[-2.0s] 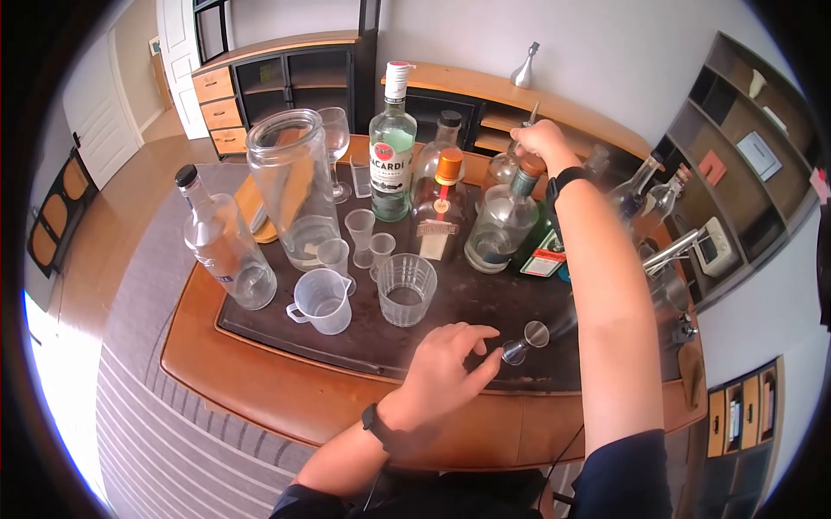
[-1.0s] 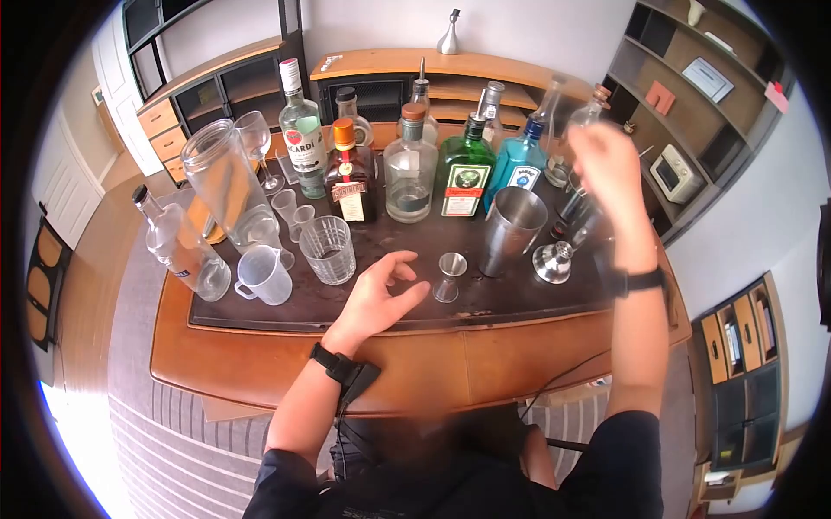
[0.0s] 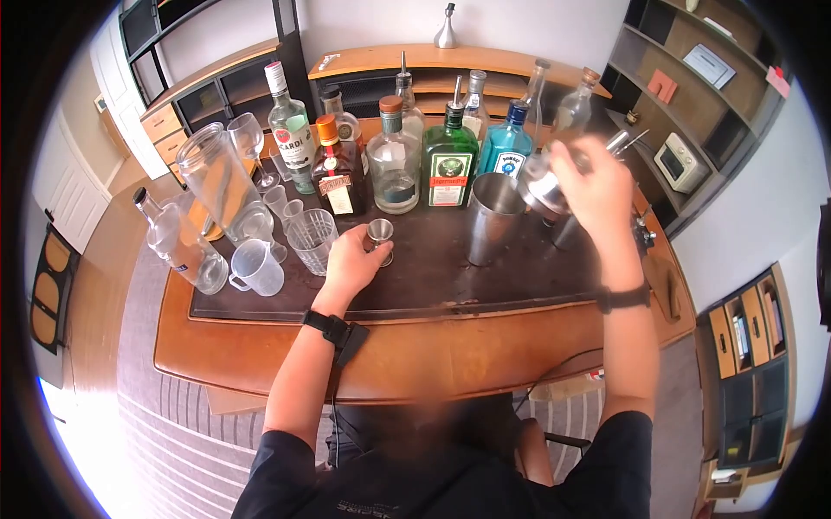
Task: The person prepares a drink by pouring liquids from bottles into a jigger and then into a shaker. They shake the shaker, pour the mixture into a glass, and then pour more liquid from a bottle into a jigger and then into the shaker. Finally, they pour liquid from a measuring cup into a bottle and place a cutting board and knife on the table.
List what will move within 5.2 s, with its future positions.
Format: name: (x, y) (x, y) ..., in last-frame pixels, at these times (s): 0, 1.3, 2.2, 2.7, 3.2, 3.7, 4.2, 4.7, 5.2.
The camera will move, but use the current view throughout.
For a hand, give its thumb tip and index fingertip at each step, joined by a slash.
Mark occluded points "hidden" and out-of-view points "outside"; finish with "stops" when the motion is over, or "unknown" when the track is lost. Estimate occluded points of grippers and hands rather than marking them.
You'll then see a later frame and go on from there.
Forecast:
steel shaker strainer lid: (548, 184) (501, 174) (504, 177) (485, 191) (482, 191) (481, 194) (477, 171) (480, 163) (518, 155)
steel shaker cup: (493, 217) (493, 217) (493, 217) (475, 237) (473, 238) (475, 234) (467, 225) (470, 220) (494, 226)
left hand: (388, 245)/(378, 237) (388, 248)/(380, 244) (436, 265)/(399, 210) (501, 263)/(463, 211) (500, 261)/(474, 211) (491, 264)/(464, 206) (478, 260)/(449, 192) (481, 268)/(443, 193) (464, 278)/(433, 211)
right hand: (553, 148)/(566, 153) (487, 162)/(512, 164) (494, 165)/(502, 163) (472, 182)/(476, 176) (471, 182)/(477, 176) (459, 238)/(488, 181) (440, 223)/(494, 153) (447, 214)/(478, 156) (470, 202)/(512, 148)

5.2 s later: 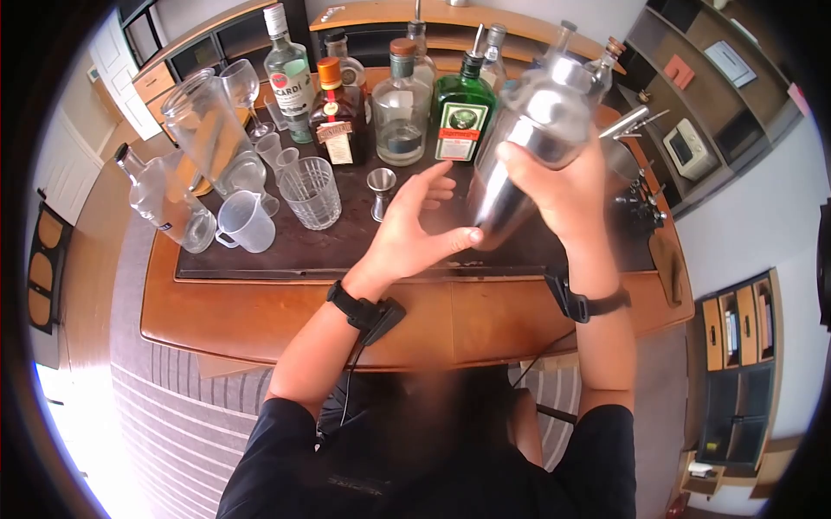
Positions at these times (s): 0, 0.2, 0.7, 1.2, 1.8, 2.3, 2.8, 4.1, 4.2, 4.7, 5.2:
steel shaker strainer lid: (556, 106) (542, 108) (509, 127) (548, 119) (599, 110) (554, 134) (522, 153) (513, 136) (526, 133) (580, 117) (513, 191)
steel shaker cup: (513, 184) (510, 187) (500, 189) (523, 194) (561, 191) (506, 203) (494, 214) (496, 208) (503, 206) (580, 195) (556, 213)
ribbed glass tumbler: (312, 193) (312, 193) (312, 193) (312, 193) (312, 193) (312, 193) (312, 193) (311, 195) (325, 202) (424, 216) (458, 224)
left hand: (477, 238)/(445, 162) (474, 241)/(448, 166) (474, 246)/(458, 180) (478, 248)/(454, 183) (498, 253)/(485, 239) (496, 255)/(463, 184) (368, 191)/(339, 156) (331, 206)/(293, 166) (348, 221)/(311, 169) (448, 248)/(419, 181) (472, 263)/(444, 189)
right hand: (495, 153)/(541, 102) (486, 163)/(529, 108) (467, 183)/(540, 119) (497, 163)/(560, 122) (544, 149)/(582, 104) (490, 186)/(536, 129) (476, 194)/(535, 137) (477, 178)/(513, 149) (488, 174)/(524, 148) (555, 178)/(584, 123) (528, 235)/(545, 161)

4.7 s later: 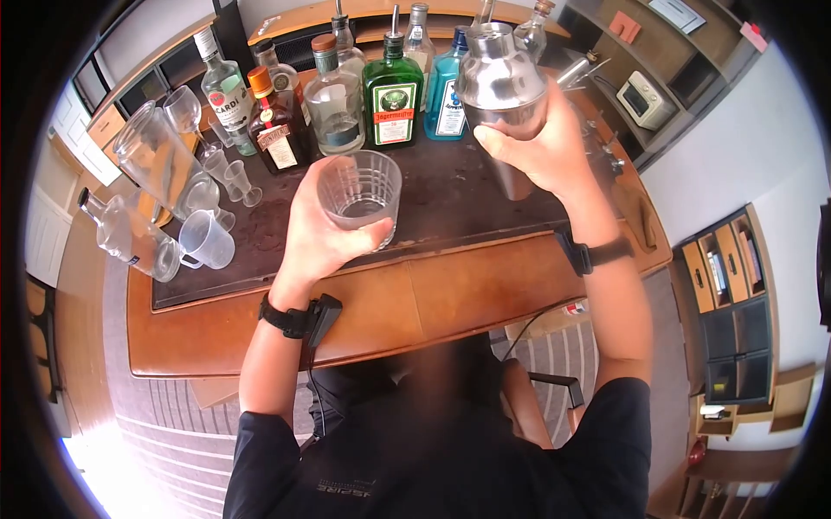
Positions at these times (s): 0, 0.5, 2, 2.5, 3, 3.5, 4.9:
steel shaker strainer lid: (497, 69) (443, 155) (424, 163) (419, 159) (415, 159) (408, 157) (403, 158)
steel shaker cup: (512, 145) (490, 168) (512, 119) (507, 107) (502, 98) (495, 85) (495, 79)
ribbed glass tumbler: (360, 197) (400, 200) (389, 199) stops
left hand: (386, 223)/(351, 165) (416, 235)/(378, 168) (403, 232)/(362, 170) stops
right hand: (479, 133)/(505, 76) (467, 197)/(469, 119) (482, 173)/(432, 115) (476, 165)/(422, 110) (477, 158)/(419, 110) (455, 129)/(414, 108) (452, 126)/(408, 107)

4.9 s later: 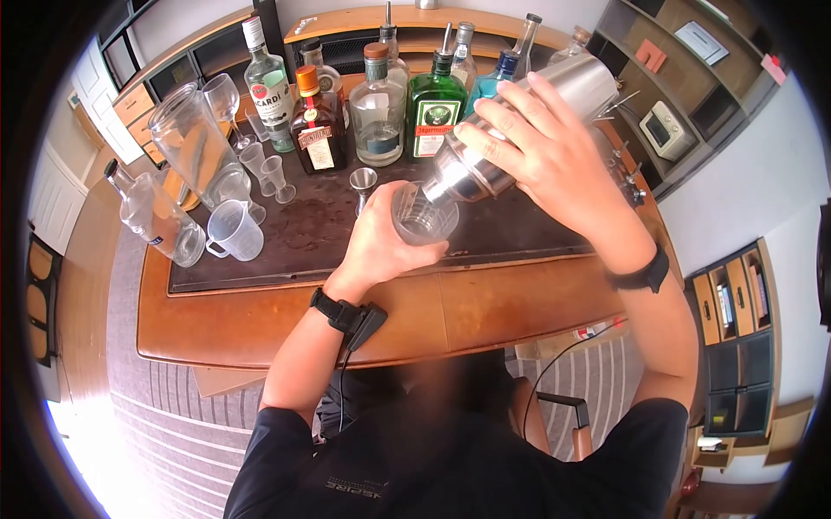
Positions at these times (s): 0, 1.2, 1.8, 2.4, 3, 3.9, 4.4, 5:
steel shaker strainer lid: (457, 174) (450, 173) (450, 178) (438, 176) (441, 180) (497, 160) (566, 147) (583, 153)
steel shaker cup: (548, 110) (540, 107) (534, 110) (522, 105) (521, 110) (523, 191) (546, 204) (529, 219)
ribbed glass tumbler: (425, 214) (419, 216) (418, 215) (411, 214) (401, 215) (434, 225) (466, 204) (461, 219)
left hand: (440, 246)/(406, 185) (440, 248)/(403, 185) (439, 247)/(404, 186) (439, 247)/(403, 185) (438, 248)/(402, 186) (444, 243)/(413, 188) (478, 218)/(439, 172) (487, 253)/(459, 166)
right hand: (504, 149)/(466, 127) (498, 150)/(455, 128) (494, 153)/(455, 131) (484, 153)/(446, 131) (487, 161)/(445, 141) (495, 203)/(526, 139) (532, 184)/(563, 146) (531, 195)/(557, 145)

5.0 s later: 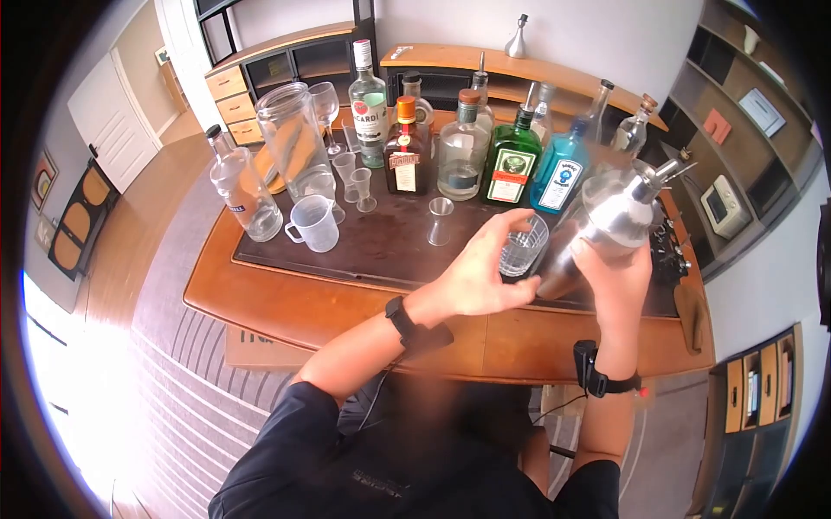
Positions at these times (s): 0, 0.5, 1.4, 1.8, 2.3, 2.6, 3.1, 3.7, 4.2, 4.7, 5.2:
steel shaker strainer lid: (626, 211) (530, 205) (583, 208) (600, 252) (584, 271) stops
steel shaker cup: (574, 262) (508, 256) (520, 261) (509, 246) (509, 247) (528, 254) (586, 252) (575, 250) (541, 234) (514, 216) (512, 215)
ribbed glass tumbler: (519, 245) (520, 236) (521, 216) (521, 216) (521, 216) (521, 216) (521, 216) (513, 240) (444, 245) (387, 217) (386, 212)
left hand: (535, 288)/(525, 210) (519, 285)/(499, 204) (524, 300)/(528, 236) (518, 287)/(512, 223) (516, 292)/(505, 218) (525, 295)/(517, 220) (533, 275)/(495, 195) (522, 264)/(492, 214) (450, 262)/(427, 220) (400, 226)/(367, 197) (404, 225)/(356, 185)
right hand: (578, 241)/(607, 203) (502, 252)/(545, 186) (553, 202)/(576, 179) (589, 237)/(605, 234) (593, 249)/(621, 234) (520, 280)/(554, 219) (583, 250)/(620, 218) (574, 243)/(611, 218) (531, 226)/(574, 192) (499, 204)/(546, 171) (498, 214)/(542, 176)

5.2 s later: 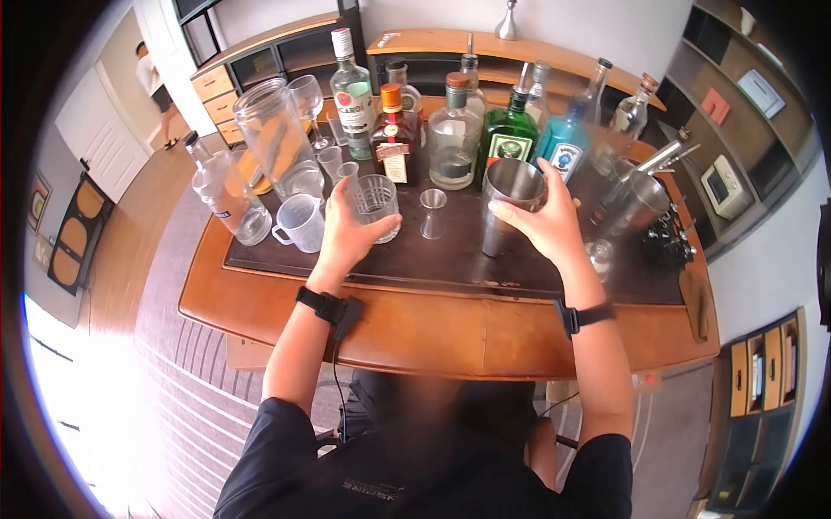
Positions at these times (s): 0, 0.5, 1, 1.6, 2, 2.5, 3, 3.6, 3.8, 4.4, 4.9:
steel shaker cup: (509, 206) (508, 206) (507, 205) (509, 200) (510, 200) (509, 202) (507, 204) (514, 206) (517, 206) (527, 208) (515, 200)
stemmed wine glass: (306, 103) (306, 103) (306, 103) (320, 99) (325, 98) (301, 34) outside (605, 152) (604, 235) (680, 247) (674, 241)
left hand: (395, 220)/(342, 181) (390, 196)/(371, 164) (332, 77)/(319, 62) (312, 84)/(309, 84) (312, 80)/(309, 82) (280, 24)/(279, 20) outside (470, 113)/(515, 97) (539, 228)/(577, 224) (547, 221)/(530, 141) (532, 218)/(493, 142)
right hand: (494, 206)/(539, 163) (504, 211)/(536, 172) (500, 212)/(522, 178) (499, 211)/(518, 178) (501, 212)/(520, 179) (501, 216)/(519, 181) (501, 217)/(524, 176) (544, 271)/(606, 153) (542, 310)/(591, 188) (661, 243)/(686, 240) (656, 236)/(678, 235)

